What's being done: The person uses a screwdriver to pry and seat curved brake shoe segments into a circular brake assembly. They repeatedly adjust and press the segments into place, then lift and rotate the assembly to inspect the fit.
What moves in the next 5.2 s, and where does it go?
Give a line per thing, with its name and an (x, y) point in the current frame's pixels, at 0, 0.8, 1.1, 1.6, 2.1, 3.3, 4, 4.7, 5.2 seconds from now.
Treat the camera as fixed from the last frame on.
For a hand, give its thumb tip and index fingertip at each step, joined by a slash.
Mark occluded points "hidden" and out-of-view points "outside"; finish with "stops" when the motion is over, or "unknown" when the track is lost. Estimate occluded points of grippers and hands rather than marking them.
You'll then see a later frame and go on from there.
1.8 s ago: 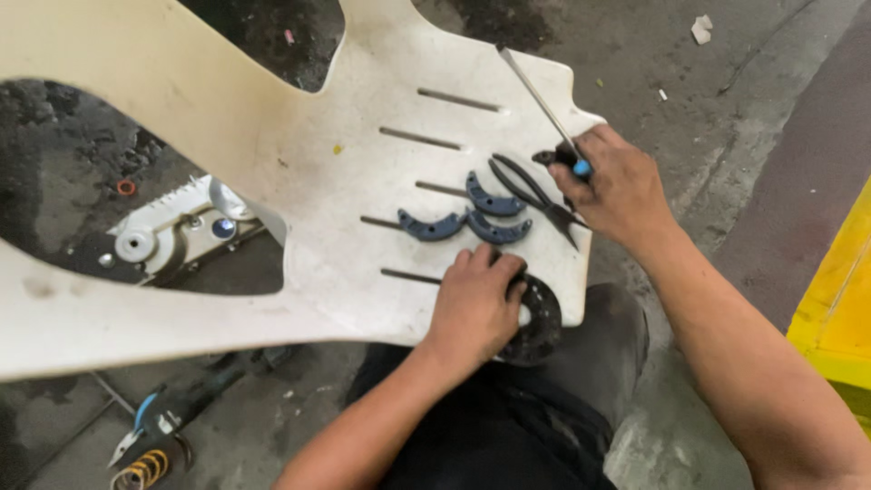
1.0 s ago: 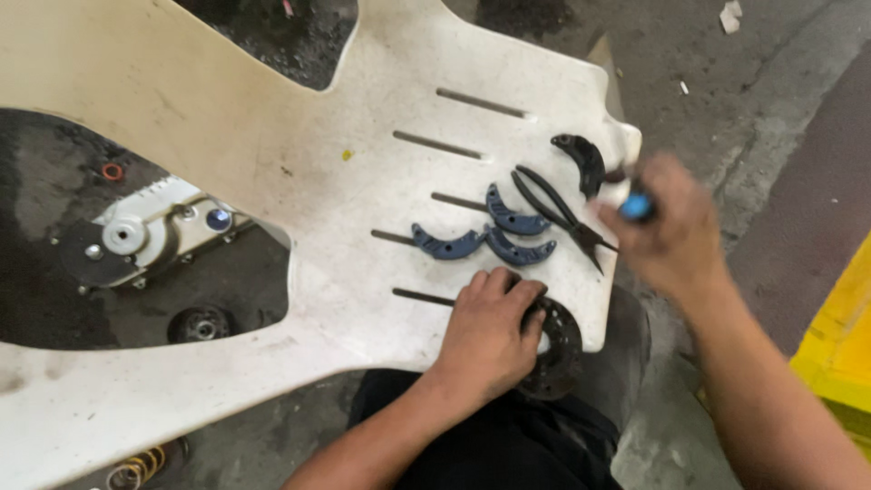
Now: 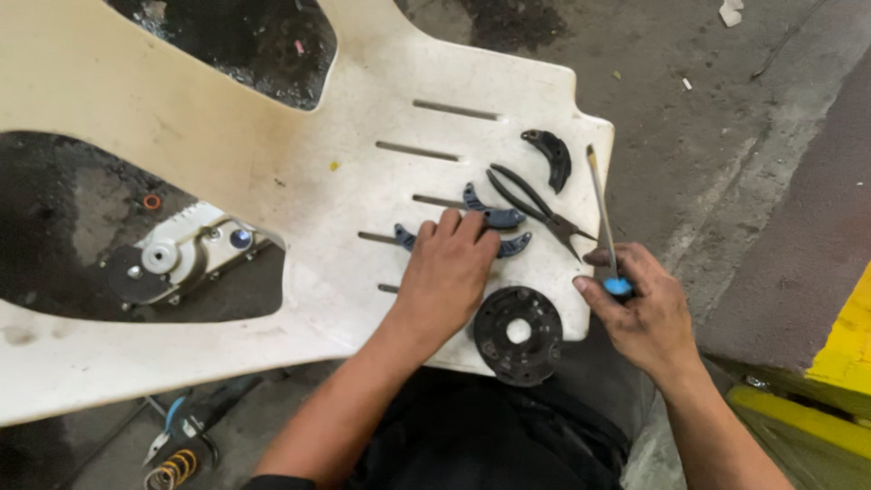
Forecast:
screwdriver with blue and black handle: (610, 252) (562, 85) (599, 120) (657, 156) (644, 143) (605, 279) (615, 355) (611, 333) (615, 343)
round black backing plate: (519, 333) (519, 333) (519, 333) (519, 333) (519, 333) (508, 320) (509, 304) (522, 299) (526, 299)
black curved brake shoe: (553, 154) (538, 111) (540, 104) (546, 111) (542, 95) (515, 76) stops
black curved brake shoe: hidden hidden hidden hidden hidden (490, 292) (495, 277) (521, 265) (529, 264)
blue curved brake shoe: (509, 246) (497, 198) (536, 132) (603, 174) (593, 160) (588, 138) stops
left hand: (479, 262)/(490, 245) (500, 226)/(477, 211) (548, 157)/(522, 158) (527, 137)/(535, 106) (537, 60)/(551, 56) (459, 299)/(456, 275) (471, 298)/(478, 268) (486, 286)/(499, 251) (498, 316)/(493, 265)
right hand: (579, 283)/(592, 259) (533, 116)/(555, 96) (557, 154)/(571, 132) (619, 184)/(622, 167) (606, 168)/(609, 158) (579, 308)/(590, 290) (638, 397)/(621, 344) (653, 375)/(611, 319) (643, 391)/(608, 330)

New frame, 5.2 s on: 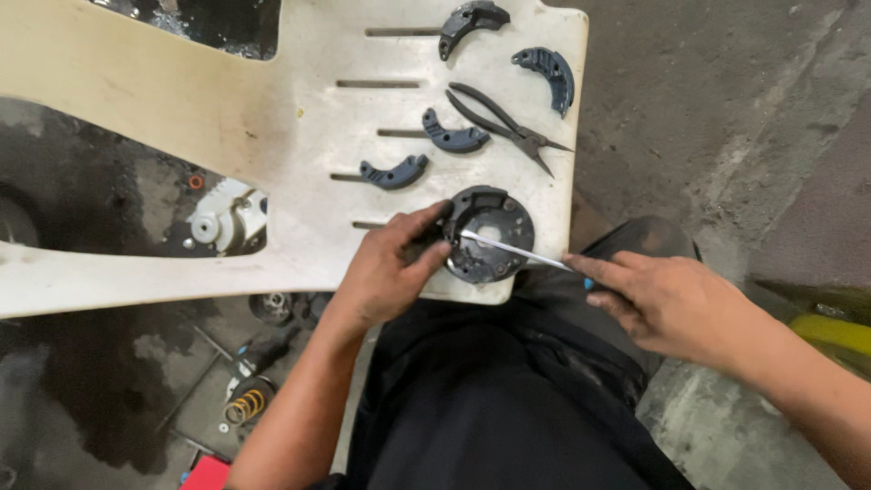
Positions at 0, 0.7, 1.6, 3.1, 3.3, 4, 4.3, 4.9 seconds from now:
screwdriver with blue and black handle: (563, 267) (558, 273) (536, 289) (527, 286) (529, 289) (525, 274) (622, 192) (547, 16)
black curved brake shoe: (474, 200) (472, 198) (472, 203) (472, 198) (469, 197) (460, 191) (455, 187) (442, 186)
blue curved brake shoe: (553, 73) (553, 73) (553, 73) (553, 73) (553, 73) (553, 73) (553, 73) (547, 52)
left hand: (446, 249)/(443, 205) (436, 232)/(444, 201) (447, 232)/(444, 199) (434, 230)/(437, 203) (434, 230)/(435, 200) (432, 225)/(426, 194) (426, 219)/(418, 188) (417, 222)/(408, 186)
right hand: (588, 307)/(558, 255) (575, 312)/(554, 257) (549, 335)/(538, 276) (539, 335)/(533, 276) (541, 330)/(531, 278) (541, 318)/(530, 264) (614, 246)/(637, 219) (523, 58)/(553, 44)

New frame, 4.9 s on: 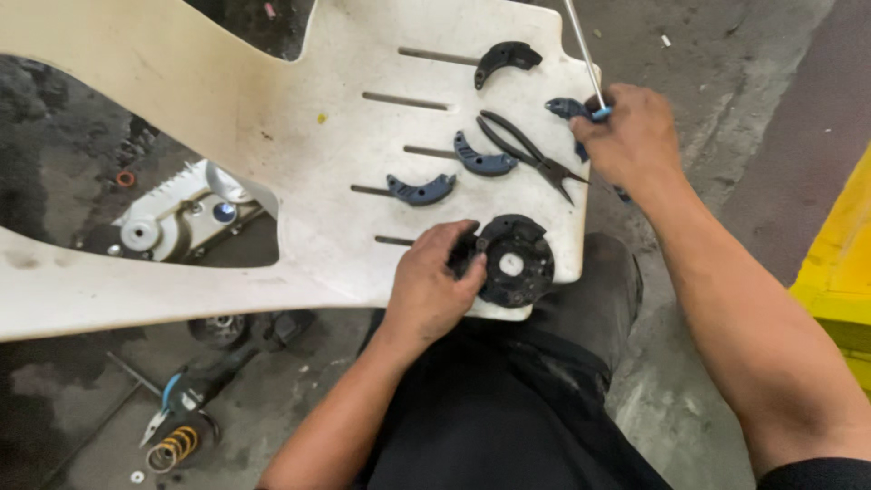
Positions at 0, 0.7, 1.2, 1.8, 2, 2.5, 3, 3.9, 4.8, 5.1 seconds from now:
screwdriver with blue and black handle: (596, 88) (588, 236) (569, 236) (560, 236) (564, 236) (570, 237) (552, 230) (572, 215) (568, 236) (567, 235)
black curved brake shoe: (509, 226) (499, 225) (498, 228) (494, 227) (495, 227) (491, 226) (490, 224) (497, 217) stops
blue curved brake shoe: (572, 113) (564, 256) (555, 262) (550, 263) (553, 264) (555, 260) (556, 243) (548, 229) (541, 251) (539, 250)
left hand: (483, 257)/(472, 222) (481, 260)/(474, 224) (482, 263)/(475, 231) (478, 262)/(471, 231) (480, 262)/(472, 231) (479, 262)/(473, 225) (478, 263)/(472, 231) (513, 218)/(514, 204) stops
right hand: (571, 119)/(596, 111) (555, 268)/(583, 267) (546, 272)/(563, 249) (539, 271)/(556, 253) (542, 272)/(560, 251) (544, 265)/(554, 244) (556, 264)/(553, 234) (554, 241)/(568, 223) (545, 261)/(558, 249) (535, 261)/(541, 242)

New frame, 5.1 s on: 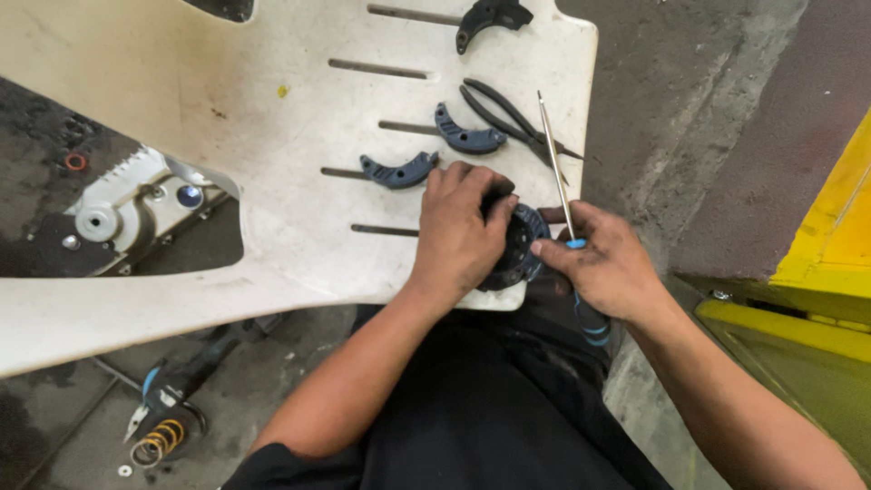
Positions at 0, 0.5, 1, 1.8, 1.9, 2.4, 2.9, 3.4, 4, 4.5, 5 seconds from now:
screwdriver with blue and black handle: (568, 218) (567, 217) (565, 226) (560, 242) (560, 243) (557, 242) (558, 249) (557, 249) stops
black curved brake shoe: (494, 199) (493, 206) (488, 206) (483, 209) (486, 210) (486, 214) (462, 195) (459, 189) (451, 181) (459, 185) (466, 188)
blue curved brake shoe: (536, 233) (545, 241) (528, 238) (523, 246) (523, 247) (523, 248) stops
left hand: (510, 200)/(503, 187) (511, 211)/(509, 199) (505, 207)/(501, 197) (496, 210)/(494, 194) (497, 214)/(490, 193) (484, 228)/(475, 202) (474, 203)/(442, 180) (473, 206)/(449, 178) (464, 193)/(450, 163) (473, 217)/(452, 161) (479, 194)/(470, 171)
right hand: (532, 248)/(539, 225) (548, 252)/(543, 229) (527, 247)/(530, 231) (529, 256)/(529, 228) (530, 256)/(528, 232) (530, 255)/(528, 227) (534, 265)/(531, 245) (531, 263)/(527, 233) (529, 262)/(526, 232) (525, 271)/(532, 227) (526, 272)/(529, 228)

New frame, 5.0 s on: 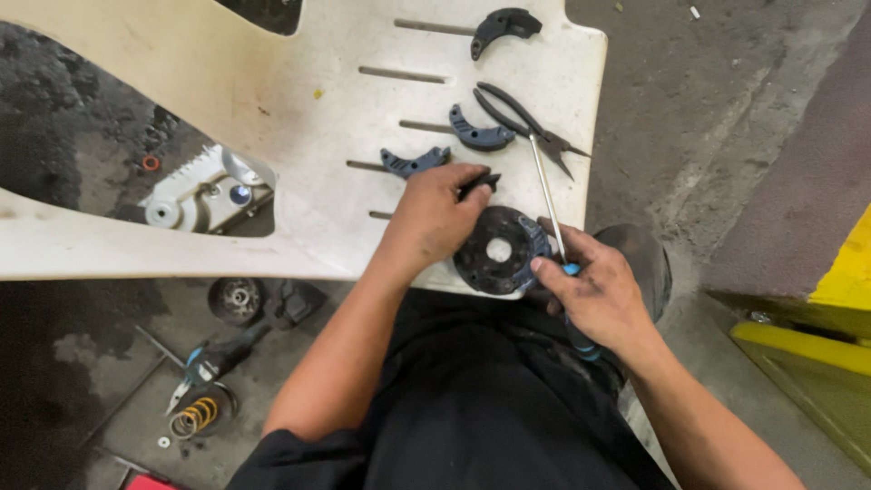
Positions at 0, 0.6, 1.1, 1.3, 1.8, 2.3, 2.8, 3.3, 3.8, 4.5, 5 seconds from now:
screwdriver with blue and black handle: (559, 245) (558, 243) (564, 225) (537, 214) (527, 206) (526, 203) (522, 204) (520, 202) stops
round black backing plate: (499, 250) (498, 252) (498, 249) (495, 249) (495, 247) (493, 244) (492, 244) (490, 244) (489, 244) (485, 240) (483, 240)
black curved brake shoe: (478, 182) (485, 193) (471, 185) (484, 197) (477, 193) (454, 180) (464, 182) (460, 182) (460, 181) (399, 86) (377, 87)
blue curved brake shoe: (535, 248) (536, 248) (530, 245) (528, 233) (523, 224) (522, 222) (520, 222) (518, 221) (518, 220) (515, 214) (513, 213)
left hand: (489, 187)/(483, 167) (489, 207)/(485, 178) (484, 231)/(460, 172) (473, 219)/(465, 167) (471, 205)/(463, 196) (465, 186)/(448, 189) (478, 182)/(466, 175) (478, 179)/(473, 178) (479, 177)/(467, 174) (396, 65)/(387, 71) (453, 122)/(458, 107)
right hand: (533, 264)/(539, 224) (532, 263)/(537, 223) (534, 244)/(552, 206) (515, 244)/(535, 210) (514, 235)/(536, 224) (514, 232)/(537, 222) (511, 233)/(532, 222) (510, 232)/(531, 221) (510, 231)/(530, 219) (505, 225)/(527, 214) (503, 225)/(524, 215)

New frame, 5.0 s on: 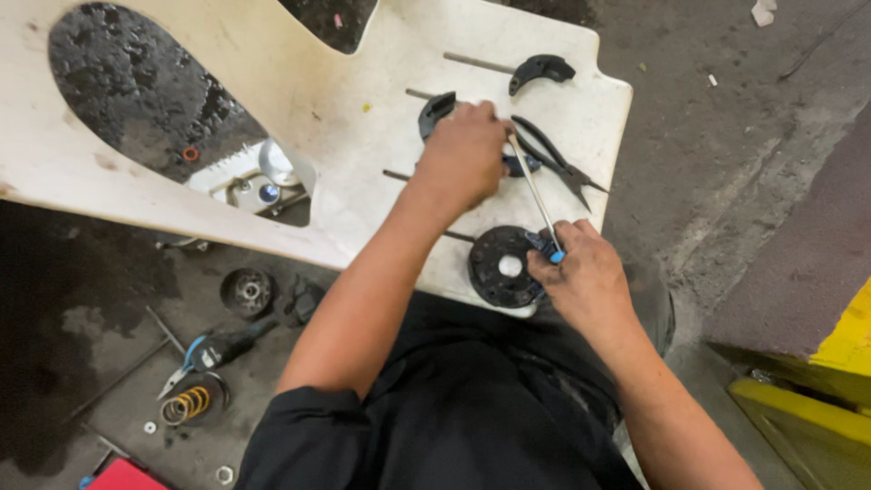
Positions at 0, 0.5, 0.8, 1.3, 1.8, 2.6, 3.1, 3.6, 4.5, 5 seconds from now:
screwdriver with blue and black handle: (548, 229) (548, 227) (551, 226) (550, 223) (548, 223) (548, 222) (545, 218) stops
round black backing plate: (509, 267) (508, 265) (506, 263) (505, 261) (504, 261) (504, 261) (500, 257) (500, 257) (497, 253) (495, 251)
blue curved brake shoe: (542, 244) (541, 243) (539, 241) (538, 239) (536, 239) (536, 239) (532, 235) stops
blue curved brake shoe: (517, 165) (518, 162) (498, 167) (492, 177) (495, 187) (480, 198) (473, 196) (476, 196) (478, 199) (488, 212)
left hand: (493, 152)/(499, 140) (498, 170)/(508, 150) (492, 192)/(479, 168) (504, 210)/(477, 189) (502, 205)/(479, 205) (477, 183)/(493, 179) (468, 182)/(482, 179) (470, 182)/(484, 180) (471, 183)/(484, 182) (483, 196)/(491, 193)
right hand: (531, 254)/(552, 248) (529, 253)/(547, 243) (528, 254)/(545, 244) (526, 252)/(543, 242) (525, 252)/(540, 238) (525, 251)/(542, 235) (521, 247)/(537, 229) stops

